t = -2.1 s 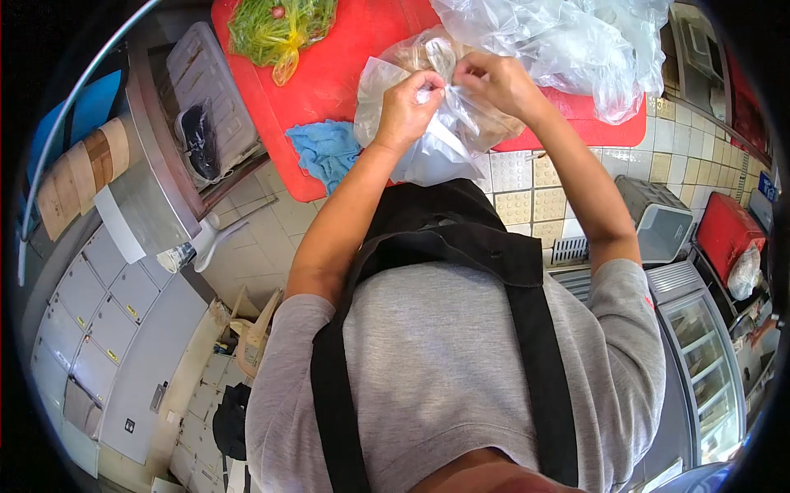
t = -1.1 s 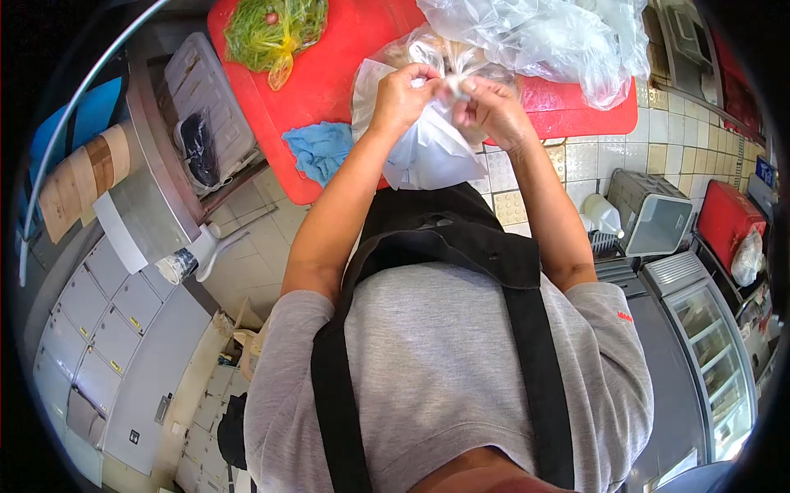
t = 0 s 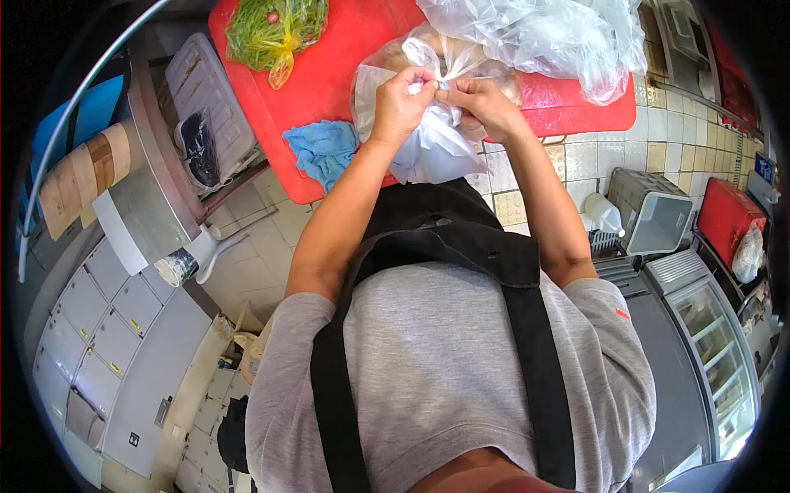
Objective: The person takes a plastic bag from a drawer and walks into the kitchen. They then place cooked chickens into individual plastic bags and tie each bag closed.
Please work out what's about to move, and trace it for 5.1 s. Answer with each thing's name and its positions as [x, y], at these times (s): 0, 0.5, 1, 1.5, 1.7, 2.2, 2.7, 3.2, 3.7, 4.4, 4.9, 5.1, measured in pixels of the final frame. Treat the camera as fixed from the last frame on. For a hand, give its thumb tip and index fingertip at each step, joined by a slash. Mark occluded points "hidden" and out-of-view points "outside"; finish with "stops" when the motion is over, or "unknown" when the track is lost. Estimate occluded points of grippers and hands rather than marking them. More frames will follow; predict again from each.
large clear carrier bag: [442, 67] [437, 65] [439, 64] [444, 82] [447, 87] [439, 72] [436, 66] [431, 66] [432, 65] [445, 84] [483, 69] [464, 63]
bunch of small clear plastic bags: [427, 143] [429, 149] [425, 140] [420, 133] [419, 133] [419, 131] [417, 131] [417, 135] [420, 140] [377, 148] [357, 97] [328, 116]
left hand: [435, 83]/[431, 78] [434, 82]/[432, 79] [433, 83]/[430, 78] [430, 90]/[430, 81] [430, 91]/[430, 81] [433, 85]/[432, 76] [436, 88]/[434, 78] [436, 90]/[435, 79] [449, 90]/[447, 81] [361, 78]/[367, 80] [322, 13]/[338, 24] [311, 13]/[327, 20]
right hand: [439, 94]/[440, 103] [456, 86]/[443, 73] [443, 84]/[444, 83] [444, 78]/[438, 71] [445, 80]/[436, 74] [444, 76]/[446, 70] [446, 70]/[442, 65] [449, 63]/[445, 61] [462, 57]/[456, 66] [497, 92]/[501, 72] [532, 44]/[538, 67] [530, 66]/[534, 89]

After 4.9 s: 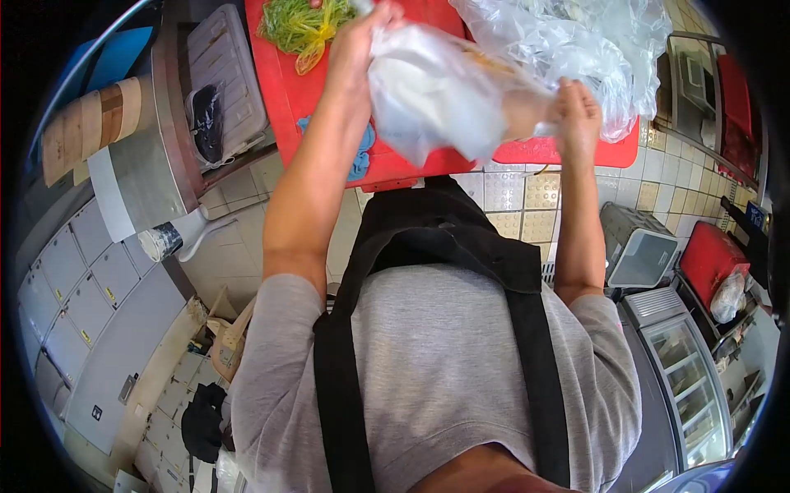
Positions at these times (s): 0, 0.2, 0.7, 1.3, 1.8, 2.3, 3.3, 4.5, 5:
large clear carrier bag: [509, 92] [494, 84] [458, 81] [464, 80] [464, 80] [464, 80] [464, 80] [459, 79] [446, 68]
blue cloth: [360, 154] [360, 154] [343, 152] [335, 151] [339, 199] [118, 200] [152, 163] stops
bunch of small clear plastic bags: [430, 96] [416, 106] [313, 137] [325, 83] [341, 116] stops
small clear plastic bag: hidden hidden hidden hidden hidden hidden [352, 182] [428, 148] [450, 149]
left hand: [387, 8]/[399, 23] [387, 6]/[397, 17] [284, 73]/[288, 63] [264, 68]/[281, 57] [298, 150]/[296, 151] [119, 220]/[99, 222] [328, 164]/[329, 162] [414, 177]/[422, 143] [421, 143]/[433, 131]
right hand: [564, 79]/[565, 102] [561, 99]/[560, 120] [577, 101]/[583, 76] [346, 171]/[332, 154] [346, 208]/[345, 189] [399, 136]/[415, 129] [392, 170]/[400, 165] [457, 155]/[450, 149] [459, 73]/[460, 55]

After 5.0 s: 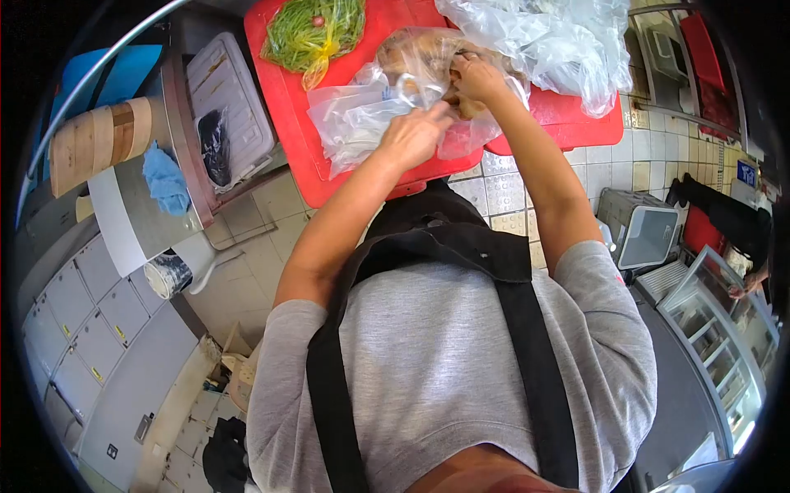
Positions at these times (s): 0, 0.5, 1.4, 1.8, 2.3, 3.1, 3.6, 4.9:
large clear carrier bag: [442, 71] [458, 76] [449, 82] stops
whole cooked chicken: [469, 96] [476, 92] [482, 126] [485, 117] [396, 148] [351, 173] [274, 169] [286, 112]
small clear plastic bag: [459, 138] [460, 146] [443, 195] [409, 188] [346, 140] [355, 157] [298, 151] [289, 116]
left hand: [432, 135]/[442, 124] [439, 122]/[442, 117] [456, 162]/[454, 149] [383, 184]/[397, 173] [317, 161]/[315, 136] [326, 166]/[334, 135] [317, 211]/[326, 178] [279, 161]/[259, 148]
right hand: [455, 74]/[453, 59] [469, 119]/[461, 107] [466, 131]/[459, 128] [469, 144]/[463, 134] [459, 247]/[445, 243] [404, 202]/[398, 200] [345, 204]/[340, 203] [307, 154]/[313, 143]

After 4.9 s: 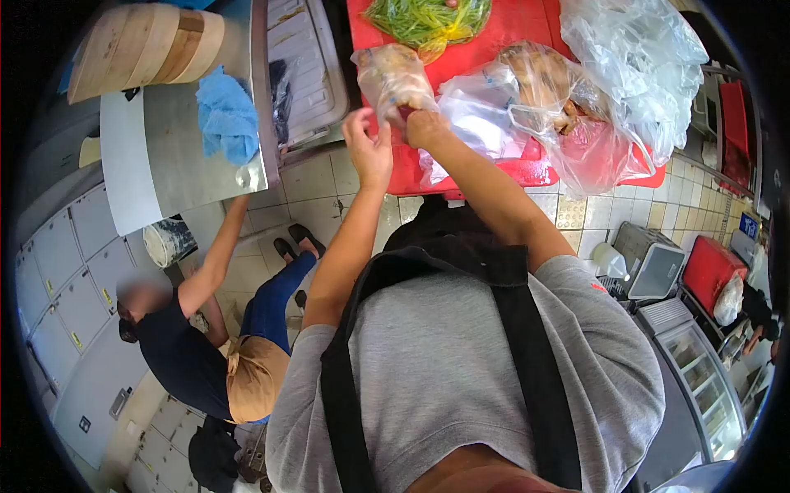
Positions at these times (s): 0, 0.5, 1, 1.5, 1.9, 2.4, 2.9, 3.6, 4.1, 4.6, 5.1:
bunch of small clear plastic bags: [479, 121] [479, 121] [478, 129] [480, 134] [470, 89] stops
whole cooked chicken: hidden hidden [562, 114] [562, 114] [562, 114] [562, 114] [562, 114] [562, 114] [551, 108] [563, 118] [598, 147]
small clear plastic bag: hidden hidden hidden hidden [487, 148] [471, 146] [483, 176] [522, 153] [509, 118] [514, 128] [557, 194]
left hand: [389, 131]/[367, 109] [384, 144]/[385, 119] [458, 128]/[439, 117] [476, 137]/[473, 126] [455, 116]/[440, 100] [466, 142]/[462, 136] [464, 160]/[462, 156] [512, 140]/[509, 125] [530, 85]/[528, 73] [546, 110]/[538, 103] [584, 169]/[579, 157]
right hand: [404, 132]/[409, 123] [564, 125]/[563, 116] [558, 114]/[560, 101] [510, 142]/[500, 113] [516, 141]/[519, 133] [502, 139]/[509, 136] [476, 172]/[481, 163] [509, 115]/[509, 105] [530, 123]/[522, 120] [567, 131]/[556, 135] [600, 148]/[592, 145]

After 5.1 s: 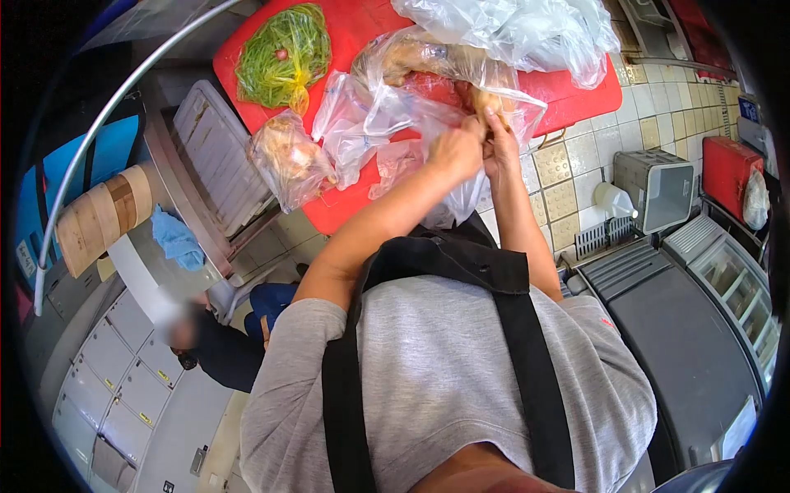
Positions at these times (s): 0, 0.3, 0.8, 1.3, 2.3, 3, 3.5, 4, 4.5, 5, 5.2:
bunch of small clear plastic bags: [351, 121] [351, 121] [351, 121] [351, 121] [351, 121] [351, 121] [351, 121] [349, 134] [348, 142] [355, 126] [355, 126]
whole cooked chicken: [489, 108] [491, 111] [504, 104] [491, 107] [381, 166] [381, 160] [359, 142] [330, 124] [313, 130] [313, 129] [315, 123]
small clear plastic bag: [454, 185] [452, 197] [400, 183] [368, 194] [382, 164] [359, 153] [352, 130] [333, 120] [314, 135] [316, 134] [317, 127]
crumpled clear plastic bag: [397, 166] [397, 166] [397, 166] [397, 166] [397, 166] [397, 166] [397, 166] [397, 166] [397, 166] [397, 166] [397, 222]
left hand: [475, 145]/[469, 131] [475, 166]/[472, 152] [352, 186]/[351, 169] [315, 205]/[324, 190] [365, 178]/[353, 146] [355, 202]/[369, 161] [360, 202]/[362, 159] [331, 206]/[320, 174] [304, 180]/[285, 158] [332, 182]/[336, 167] [378, 213]/[385, 199]
right hand: [488, 109]/[484, 107] [481, 129]/[494, 118] [517, 127]/[538, 121] [491, 120]/[491, 137] [409, 212]/[413, 206] [405, 200]/[412, 206] [384, 196]/[392, 190] [341, 184]/[350, 171] [380, 150]/[372, 135] [416, 130]/[421, 119] [431, 147]/[433, 123]

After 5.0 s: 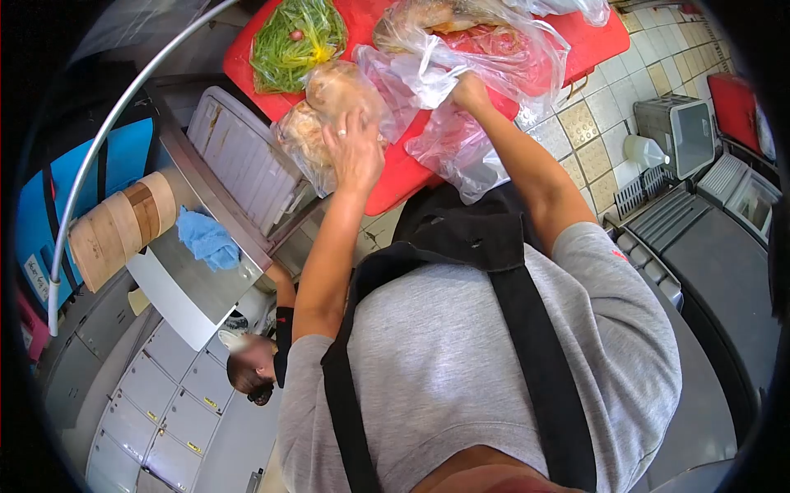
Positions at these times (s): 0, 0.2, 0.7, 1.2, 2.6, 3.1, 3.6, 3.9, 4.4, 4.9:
large clear carrier bag: [481, 47] [481, 47] [481, 47] [481, 47] [481, 47] [481, 47] [481, 47] [457, 35] [447, 36] [447, 38]
bunch of small clear plastic bags: [389, 86] [389, 86] [391, 70] [400, 78] hidden hidden hidden hidden hidden hidden
crumpled clear plastic bag: [457, 148] [463, 150] [491, 139] [587, 37] [565, 37] stops
small clear plastic bag: hidden hidden hidden hidden [469, 63] [471, 61] [407, 88] [417, 76] [415, 62] [412, 63]
left hand: [377, 142]/[378, 125] [430, 171]/[435, 154] [414, 99]/[408, 75] [417, 104]/[413, 103] [394, 44]/[390, 20] [381, 46]/[353, 33] [351, 98]/[346, 87] [373, 93]/[381, 87] [386, 89]/[387, 81] [382, 97]/[385, 84]
right hand: [448, 90]/[450, 80] [470, 100]/[466, 77] [515, 130]/[515, 121] [599, 54]/[600, 57] [579, 28]/[584, 25] [503, 70]/[495, 65] [465, 61]/[460, 61] outside [454, 2]/outside [459, 25]/[458, 12]

